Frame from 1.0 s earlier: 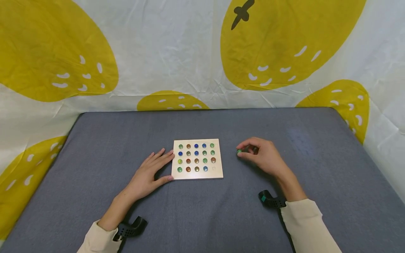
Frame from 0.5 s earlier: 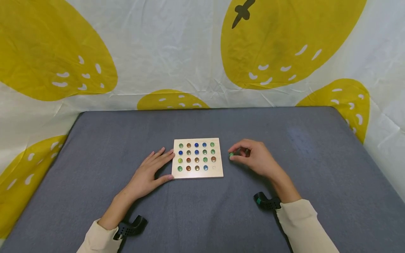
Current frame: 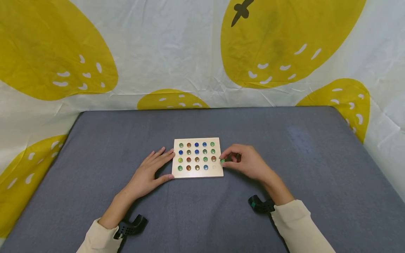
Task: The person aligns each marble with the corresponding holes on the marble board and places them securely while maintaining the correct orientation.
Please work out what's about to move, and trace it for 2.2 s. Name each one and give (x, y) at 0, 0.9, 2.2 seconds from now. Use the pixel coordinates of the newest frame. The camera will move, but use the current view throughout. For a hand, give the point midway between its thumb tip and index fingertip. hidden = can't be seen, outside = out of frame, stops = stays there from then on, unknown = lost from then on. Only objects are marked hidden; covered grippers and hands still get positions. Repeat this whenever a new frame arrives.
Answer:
right hand: (225, 163) (219, 169) unknown

